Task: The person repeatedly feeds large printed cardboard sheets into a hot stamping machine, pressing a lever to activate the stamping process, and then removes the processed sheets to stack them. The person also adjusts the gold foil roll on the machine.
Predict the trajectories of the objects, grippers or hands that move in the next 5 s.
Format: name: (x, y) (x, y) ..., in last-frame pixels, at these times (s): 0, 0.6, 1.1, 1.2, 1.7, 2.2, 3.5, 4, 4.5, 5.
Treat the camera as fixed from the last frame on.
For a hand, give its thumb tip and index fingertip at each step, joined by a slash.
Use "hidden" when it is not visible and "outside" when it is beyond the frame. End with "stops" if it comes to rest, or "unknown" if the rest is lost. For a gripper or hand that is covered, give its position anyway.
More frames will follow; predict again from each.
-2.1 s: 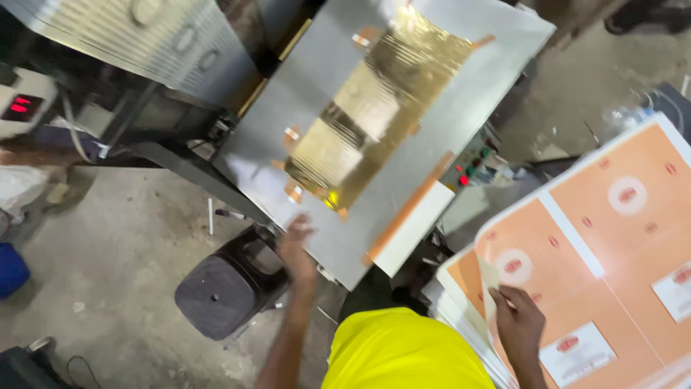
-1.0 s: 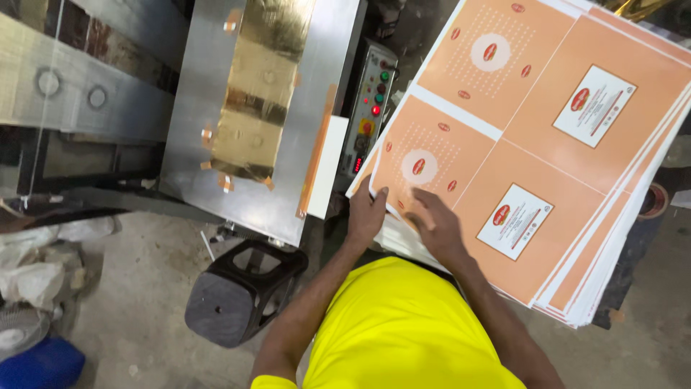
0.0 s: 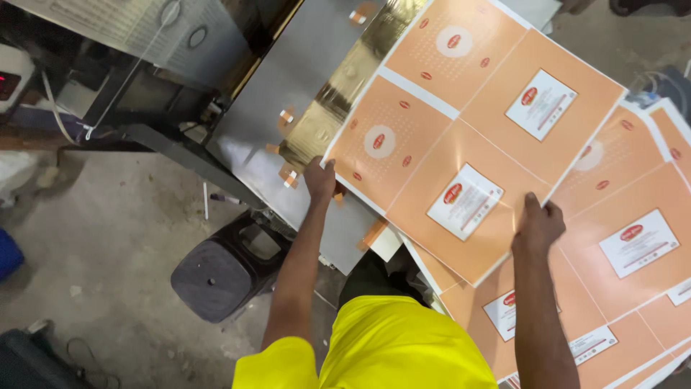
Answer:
orange printed cardboard sheet: (462, 121) (398, 121) (391, 122) (392, 120) (420, 116) (521, 111) stops
orange printed cardboard sheet: (583, 232) (583, 232) (583, 232) (583, 232) (583, 232) (583, 232) (583, 232) (581, 261) stops
left hand: (334, 154)/(329, 156) (285, 149)/(277, 147) (268, 144)/(256, 139) (285, 152)/(273, 142) (392, 231)/(389, 214) (331, 230)/(330, 218) (397, 263)/(399, 265) (430, 252)/(429, 243) (424, 241)/(423, 232) (448, 243)/(451, 233)
right hand: (529, 189)/(538, 190) (462, 169)/(477, 169) (478, 211)/(498, 194) (491, 235)/(520, 218) (542, 300)/(577, 287) (508, 131)/(488, 127) (542, 124)/(532, 116) outside (543, 248)/(574, 238) (570, 210)/(613, 191)

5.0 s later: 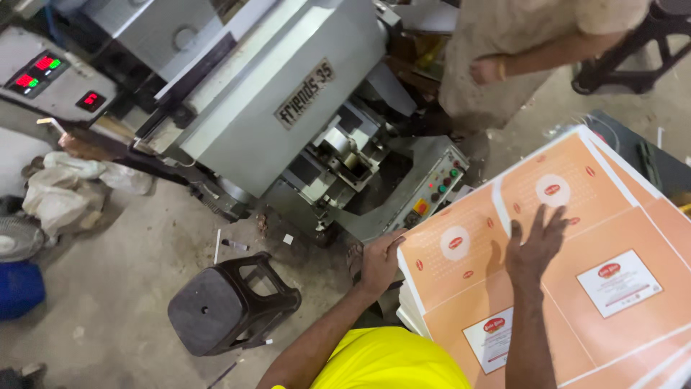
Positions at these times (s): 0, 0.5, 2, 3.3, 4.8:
orange printed cardboard sheet: (524, 259) (466, 170) hidden (270, 56) hidden
orange printed cardboard sheet: hidden (553, 235) (545, 251) (366, 81) (251, 79)
orange printed cardboard sheet: hidden hidden hidden (546, 227) (548, 256)
left hand: (399, 237)/(402, 228) (329, 169)/(331, 161) (318, 188)/(320, 183) (323, 145)/(322, 142) (398, 236)/(392, 213)
right hand: (513, 219)/(546, 201) (480, 82)/(514, 55) (487, 313)/(485, 309) (454, 66)/(487, 39) (490, 302)/(492, 301)

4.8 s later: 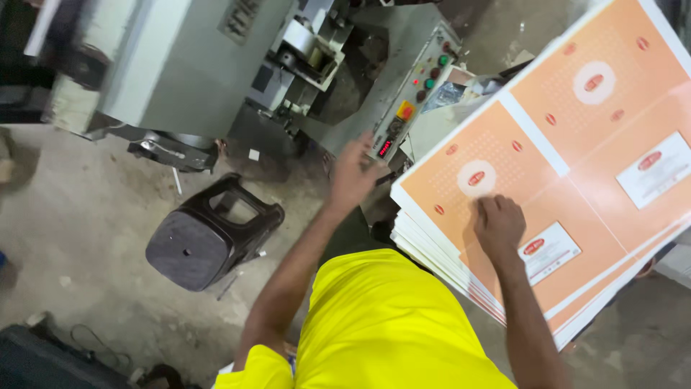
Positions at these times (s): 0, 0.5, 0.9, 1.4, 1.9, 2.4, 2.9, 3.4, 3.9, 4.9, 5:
orange printed cardboard sheet: (567, 176) (640, 224) (664, 244) outside outside outside outside outside outside hidden hidden
orange printed cardboard sheet: hidden hidden hidden (539, 128) (539, 128) (539, 128) (592, 183) (623, 201) (533, 53) outside outside
left hand: (380, 160)/(369, 131) (416, 189)/(419, 177) (417, 161)/(424, 148) (237, 54)/(237, 53) (216, 93)/(209, 90) (160, 65)/(153, 54) (417, 197)/(407, 163) (439, 190)/(444, 183) (303, 70)/(297, 58) (188, 93)/(183, 94) (163, 75)/(158, 76)
right hand: (480, 205)/(482, 204) (492, 173)/(495, 175) (565, 74)/(631, 33) outside outside (471, 140)/(472, 139) (497, 184)/(500, 186) (519, 168)/(532, 159) outside (317, 34)/outside (381, 53)/(381, 30)

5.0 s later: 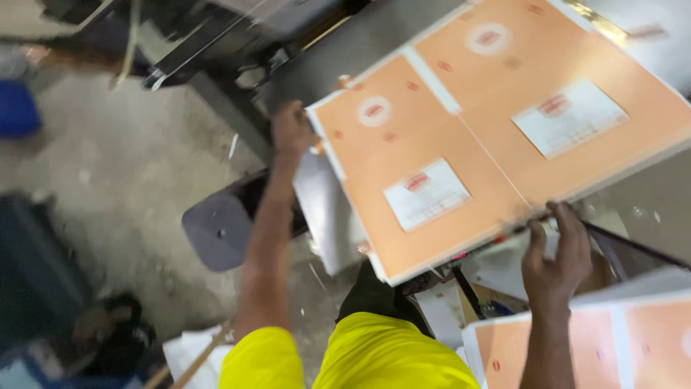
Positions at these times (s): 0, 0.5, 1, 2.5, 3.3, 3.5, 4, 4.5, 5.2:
orange printed cardboard sheet: (610, 351) outside outside (451, 130) (445, 190) (445, 190) (445, 190) (445, 190) hidden
orange printed cardboard sheet: hidden hidden hidden (595, 326) outside outside outside outside (438, 142)
left hand: (310, 106)/(305, 104) (484, 299)/(486, 264) (490, 338)/(497, 331) (334, 135)/(328, 126) (483, 323)/(492, 288) (482, 332)/(495, 316) (523, 376)/(536, 372) (439, 186)/(440, 175) (335, 136)/(330, 132)
right hand: (532, 224)/(548, 212) (537, 344)/(536, 342) (550, 346)/(553, 341) (464, 118)/(490, 81) (544, 354)/(545, 353) (556, 352)/(555, 350) (626, 368)/(663, 375) (686, 174)/outside (433, 116)/(454, 81)

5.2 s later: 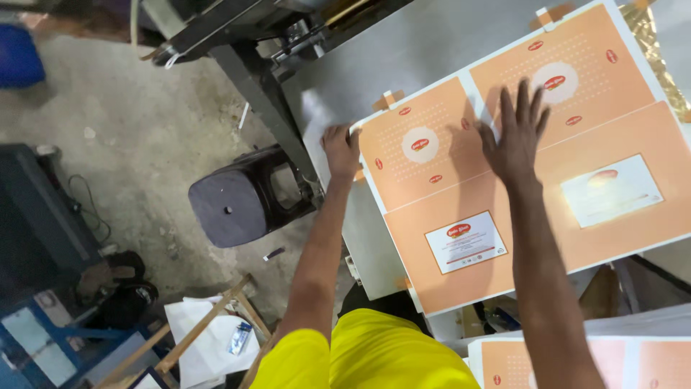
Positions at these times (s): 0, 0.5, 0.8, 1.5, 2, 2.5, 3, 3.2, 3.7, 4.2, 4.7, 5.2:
orange printed cardboard sheet: (499, 168) (529, 243) (529, 243) (529, 243) (529, 243) hidden hidden hidden hidden hidden hidden hidden
orange printed cardboard sheet: (621, 365) (621, 365) outside outside outside (572, 203) (392, 198) (392, 198) (392, 198) (392, 198) (392, 198) hidden
orange printed cardboard sheet: hidden hidden hidden hidden hidden outside outside outside outside outside outside (564, 218)
left hand: (359, 125)/(355, 120) (390, 170)/(394, 159) (486, 340)/(501, 310) outside (514, 257)/(515, 239) (393, 149)/(390, 142) (343, 107)/(336, 100) (386, 160)/(387, 149) (486, 351)/(502, 325) (519, 385)/(530, 386) (514, 271)/(520, 255) (394, 150)/(390, 143)
right hand: (476, 117)/(506, 79) (572, 371)/(574, 372) (532, 382)/(534, 384) outside outside (530, 116)/(558, 86) (587, 262)/(611, 255) (581, 368)/(586, 366) (553, 376)/(553, 376) outside outside (527, 122)/(561, 89)

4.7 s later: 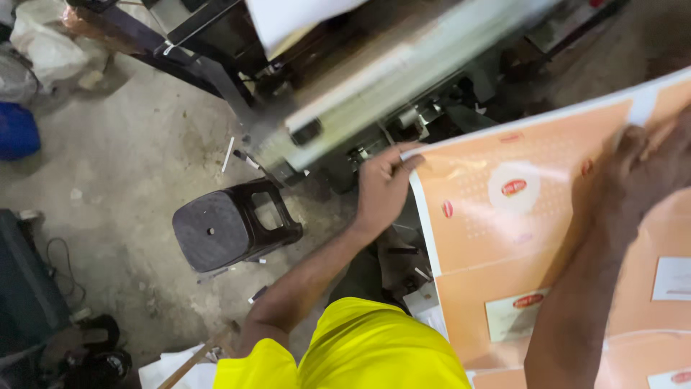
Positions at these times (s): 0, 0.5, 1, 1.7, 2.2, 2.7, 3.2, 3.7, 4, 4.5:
orange printed cardboard sheet: (599, 227) (420, 89) (331, 2) (331, 2) (331, 2) (331, 2) (331, 2) hidden hidden hidden
orange printed cardboard sheet: hidden (569, 275) (569, 275) (614, 368) (623, 373) (622, 263) (469, 145) (444, 117) (417, 36) (417, 36)
left hand: (418, 161)/(421, 150) (341, 137)/(337, 132) (302, 109)/(299, 104) (455, 304)/(460, 270) (482, 310)/(488, 304) (435, 179)/(438, 168) (348, 136)/(345, 129) (309, 112)/(302, 105) (354, 123)/(356, 115) (467, 301)/(476, 280)
right hand: (625, 129)/(683, 101) (434, 97)/(451, 72) (487, 165)/(501, 147) (520, 318)/(521, 321) (552, 320)/(564, 316) (663, 164)/outside (445, 94)/(463, 68) (460, 138)/(475, 109) (544, 291)/(545, 286) (532, 312)/(533, 310)

